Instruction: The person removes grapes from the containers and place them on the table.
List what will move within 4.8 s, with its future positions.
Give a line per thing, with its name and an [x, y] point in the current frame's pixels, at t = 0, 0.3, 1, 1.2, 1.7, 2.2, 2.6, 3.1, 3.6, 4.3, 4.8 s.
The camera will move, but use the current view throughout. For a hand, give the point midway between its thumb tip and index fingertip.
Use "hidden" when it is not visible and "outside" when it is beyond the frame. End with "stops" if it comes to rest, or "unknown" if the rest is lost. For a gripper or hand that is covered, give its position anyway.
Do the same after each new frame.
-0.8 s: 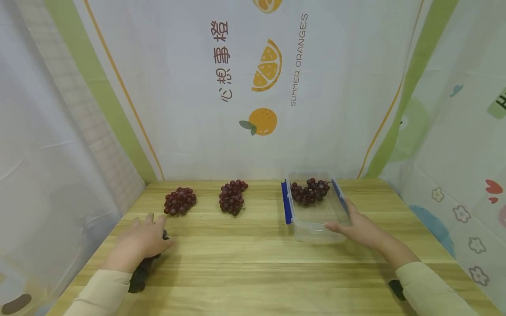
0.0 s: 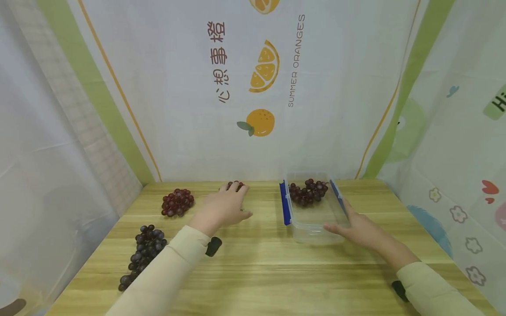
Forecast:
bunch of reddish-purple grapes: [308, 192] [308, 192] [308, 192] [308, 192] [313, 192] [315, 189] [315, 190] [316, 192] [315, 200] [316, 208] [312, 208]
left hand: [246, 201] [262, 196] [292, 185] [299, 187] [312, 190] [316, 195] [309, 201] [311, 201] [311, 212] [313, 204] [311, 201]

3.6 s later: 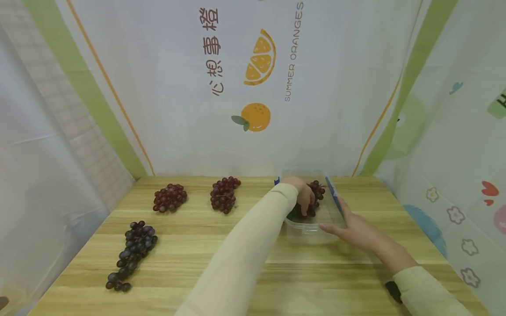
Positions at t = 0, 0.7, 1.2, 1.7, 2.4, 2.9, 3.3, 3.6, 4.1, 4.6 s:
bunch of reddish-purple grapes: [311, 198] [311, 208] [307, 207] [310, 205] [309, 189] [304, 175] [287, 181] [268, 187] [238, 203] [214, 223]
left hand: [306, 211] [308, 203] [306, 200] [309, 194] [308, 180] [300, 165] [279, 172] [259, 181] [226, 198] [206, 217]

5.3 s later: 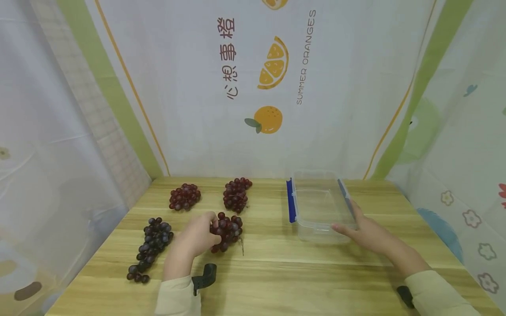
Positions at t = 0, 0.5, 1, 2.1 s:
bunch of reddish-purple grapes: [226, 232] [225, 241] [223, 242] hidden
left hand: [213, 236] [217, 257] [214, 253] unknown

